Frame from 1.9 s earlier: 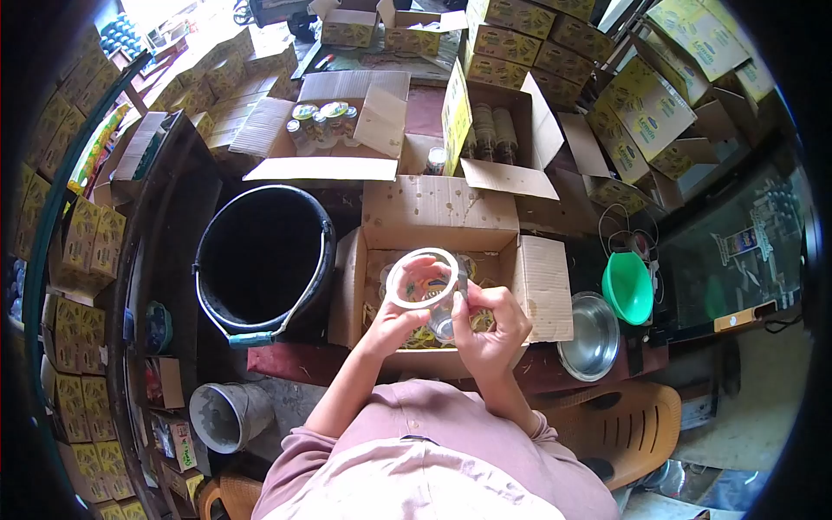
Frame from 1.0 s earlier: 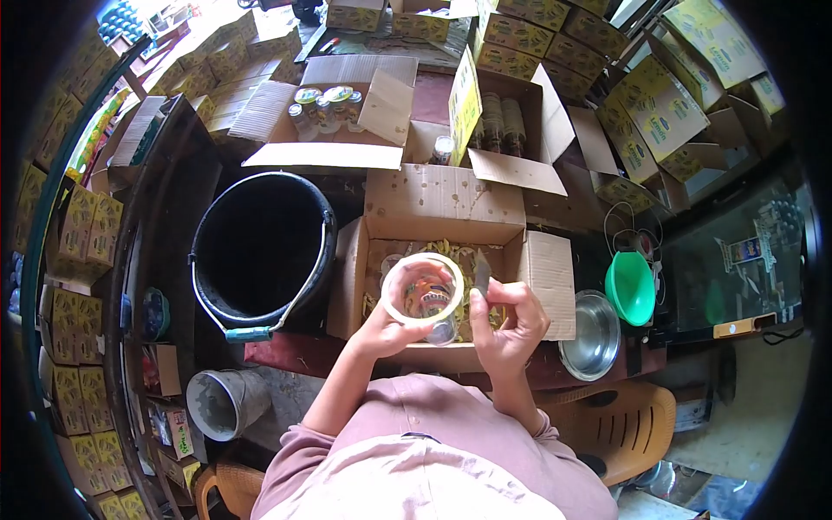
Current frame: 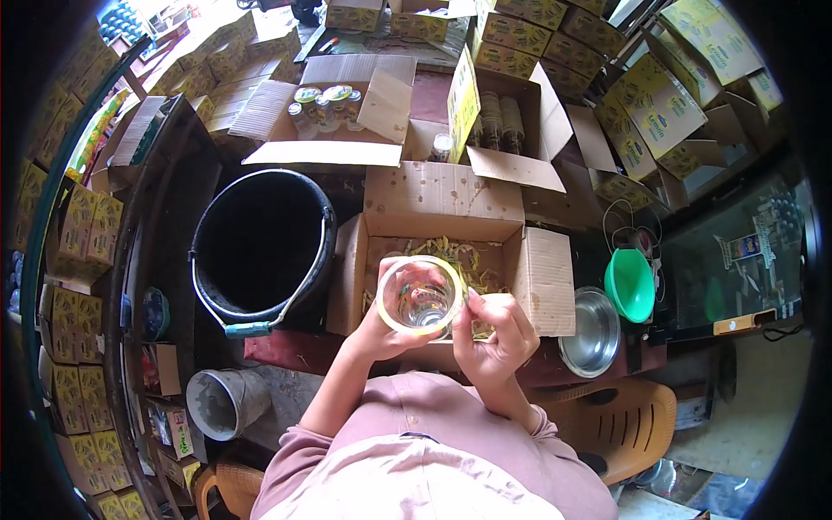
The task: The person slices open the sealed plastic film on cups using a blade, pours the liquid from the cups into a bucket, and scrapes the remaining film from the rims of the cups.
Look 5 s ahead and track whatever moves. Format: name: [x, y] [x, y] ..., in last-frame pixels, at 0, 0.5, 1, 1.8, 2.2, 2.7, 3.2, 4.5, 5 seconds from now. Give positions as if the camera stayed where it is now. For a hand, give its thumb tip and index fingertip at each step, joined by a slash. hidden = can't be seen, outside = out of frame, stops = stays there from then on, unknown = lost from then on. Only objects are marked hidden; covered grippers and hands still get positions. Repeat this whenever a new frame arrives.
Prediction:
left hand: [440, 335]/[427, 269] [440, 347]/[437, 283] [444, 320]/[431, 254] [447, 323]/[428, 266] [442, 328]/[432, 270] [442, 334]/[433, 268] [437, 334]/[431, 266] [439, 340]/[436, 274] [442, 346]/[440, 272]

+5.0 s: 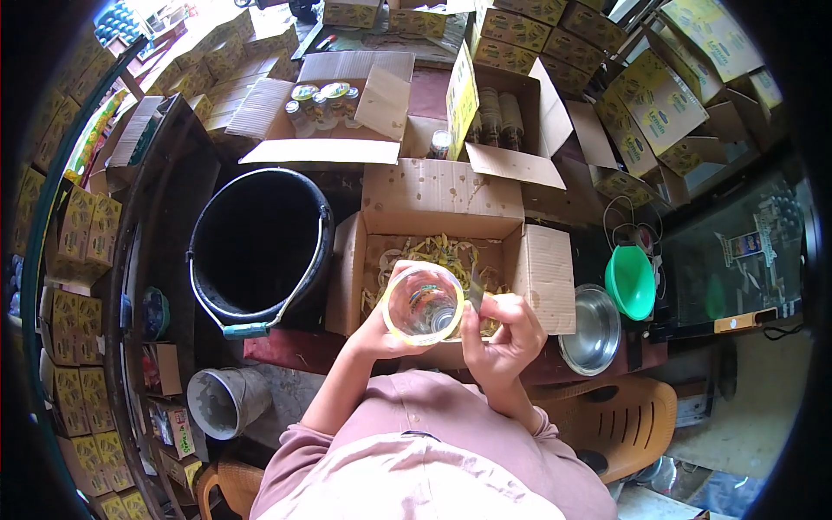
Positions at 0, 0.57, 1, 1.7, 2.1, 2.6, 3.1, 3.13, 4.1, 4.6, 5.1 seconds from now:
small metal blade: [474, 294] [461, 291] [469, 291] [515, 259] [495, 267] [477, 273] [453, 280] [453, 281] [459, 289] stops
clear printed plastic cup: [425, 304] [424, 298] [420, 299] [420, 301] [404, 297] [401, 296] [404, 289] [404, 289] [412, 300] stops
left hand: [440, 347]/[437, 273] [445, 336]/[433, 270] [440, 338]/[435, 268] [424, 335]/[430, 270] [396, 322]/[407, 258] [396, 320]/[409, 252] [428, 324]/[414, 259] [428, 325]/[415, 260] [428, 338]/[426, 274] stops
right hand: [468, 307]/[480, 307] [461, 307]/[468, 302] [468, 306]/[476, 304] [504, 281]/[517, 270] [501, 291]/[502, 256] [496, 298]/[472, 261] [456, 291]/[462, 284] [454, 292]/[461, 284] [459, 303]/[467, 295] stops

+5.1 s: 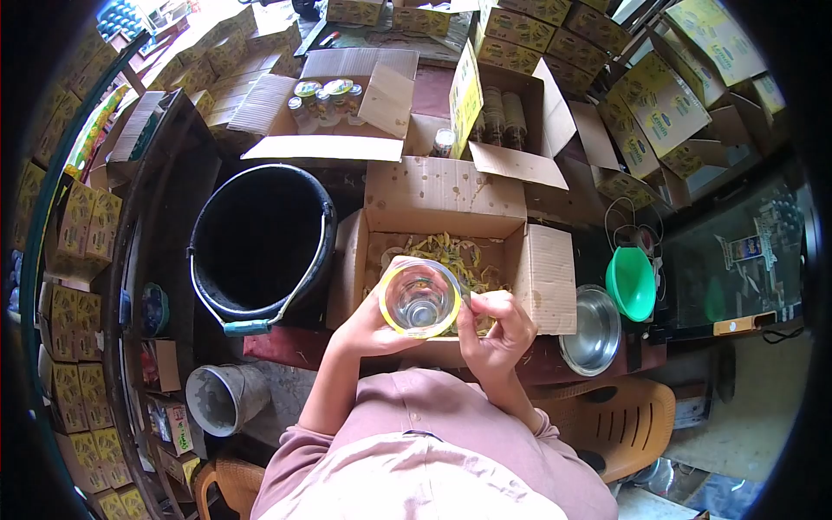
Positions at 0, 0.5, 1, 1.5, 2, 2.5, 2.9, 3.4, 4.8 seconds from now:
small metal blade: [465, 291] [472, 273] [466, 276] [491, 304] [495, 315] [508, 303] [517, 289] [518, 269] [509, 241]
clear printed plastic cup: [420, 300] [425, 306] [384, 290] [390, 280] [246, 248] [245, 222] [366, 102] hidden hidden
short stack of nested plastic cups: [443, 142] [443, 142] [443, 142] [443, 142] [443, 142] [443, 142] [443, 142] [449, 144] [442, 158]
left hand: [434, 337]/[434, 275] [435, 343]/[439, 279] [399, 318]/[394, 258] [364, 271]/[378, 242] [241, 259]/[252, 235] [216, 215]/[236, 202] [372, 106]/[351, 98] [444, 137]/[447, 123] [441, 169]/[441, 156]
right hand: [462, 304]/[470, 300] [471, 294]/[478, 288] [476, 292]/[482, 253] [487, 307]/[499, 287] [492, 318]/[502, 301] [505, 306]/[515, 290] [514, 289]/[526, 277] [516, 267]/[528, 257] [505, 242]/[517, 234]

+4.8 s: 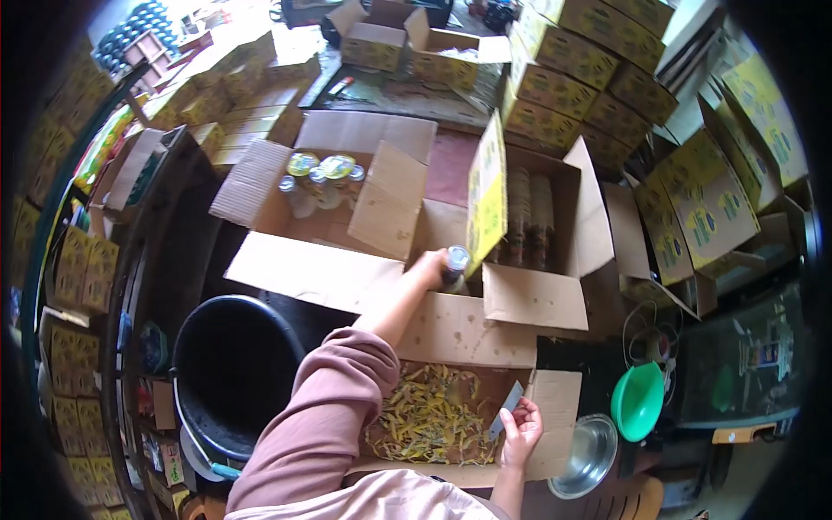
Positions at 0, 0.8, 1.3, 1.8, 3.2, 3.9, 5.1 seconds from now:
small metal blade: [507, 408] [476, 405] [484, 402] [481, 406] [324, 457] [182, 442] [210, 433]
plastic drink cup with yellow lemon film: [355, 181] [355, 181] [364, 191] [359, 201] [201, 397] [216, 422] [223, 399]
left hand: [450, 278]/[452, 260] [346, 201]/[343, 188] [356, 187]/[356, 178] [364, 202]/[363, 199] [224, 426]/[218, 407] [231, 445]/[223, 419] [239, 424]/[230, 404]
right hand: [502, 412]/[518, 399] [471, 407]/[487, 394] [479, 403]/[495, 392] [477, 406]/[492, 394] [322, 467]/[325, 457] [206, 454]/[187, 447] [239, 446]/[214, 438]

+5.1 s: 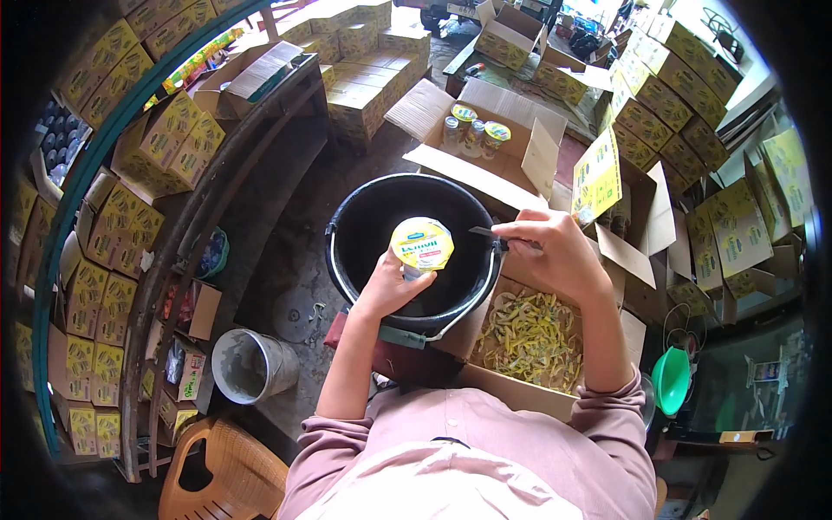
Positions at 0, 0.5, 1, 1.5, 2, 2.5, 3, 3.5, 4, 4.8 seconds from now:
small metal blade: [485, 233] [433, 232] [429, 234] [435, 249] [467, 284] [565, 370] [588, 375] [586, 367] [583, 370] [581, 362]
plastic drink cup with yellow lemon film: [421, 247] [420, 247] [420, 247] [425, 249] [424, 251] [393, 261] [404, 252] [407, 244] [416, 251] [417, 272]
left hand: [432, 275]/[427, 254] [427, 271]/[404, 220] [427, 269]/[408, 226] [424, 269]/[406, 222] [420, 273]/[407, 233] [388, 269]/[398, 246] [383, 267]/[378, 239] [410, 255]/[375, 235] [422, 263]/[390, 230] [419, 282]/[404, 251]
right hand: [521, 244]/[500, 232] [455, 248]/[444, 231] [447, 247]/[434, 229] [455, 263]/[442, 249] [480, 297]/[472, 278] [563, 380]/[571, 362] [585, 384]/[593, 368] [583, 375]/[591, 359] [581, 379]/[588, 363] [578, 373]/[585, 357]

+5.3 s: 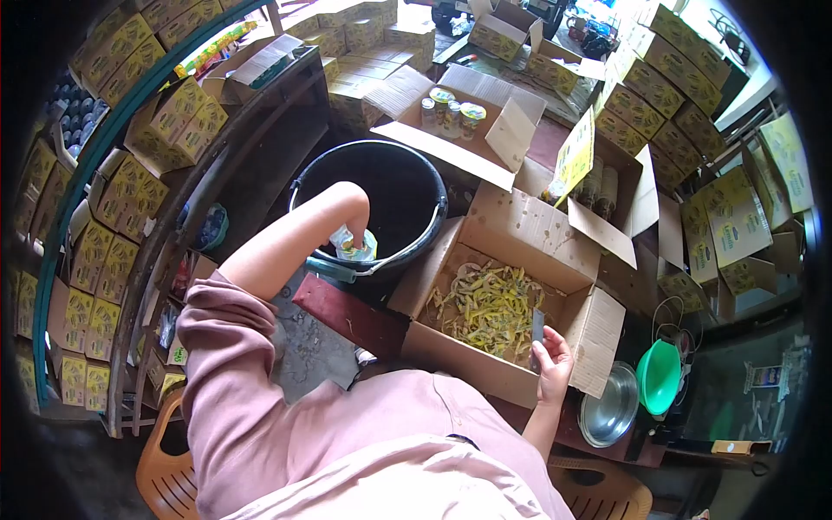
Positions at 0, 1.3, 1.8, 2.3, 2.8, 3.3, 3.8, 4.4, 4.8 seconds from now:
small metal blade: [537, 334] [540, 332] [542, 334] [546, 325] [568, 299] [555, 290] [554, 294] [563, 301] [574, 295]
plastic drink cup with yellow lemon film: [352, 243] [361, 219] [355, 238] [394, 200] [531, 288] [523, 295] [530, 303] [532, 313] [539, 294]
left hand: [357, 253]/[336, 242] [366, 229]/[347, 217] [363, 239]/[346, 230] [374, 185]/[400, 181] [512, 317]/[521, 267] [513, 323]/[516, 276] [519, 335]/[532, 284] [506, 355]/[536, 309] [518, 328]/[532, 272]
right hand: [534, 344]/[545, 328] [536, 345]/[546, 329] [539, 347]/[550, 330] [539, 342]/[551, 323] [592, 316]/[592, 311] [577, 309]/[580, 298] [569, 308]/[577, 286] [578, 299]/[591, 288] [598, 308]/[615, 279]

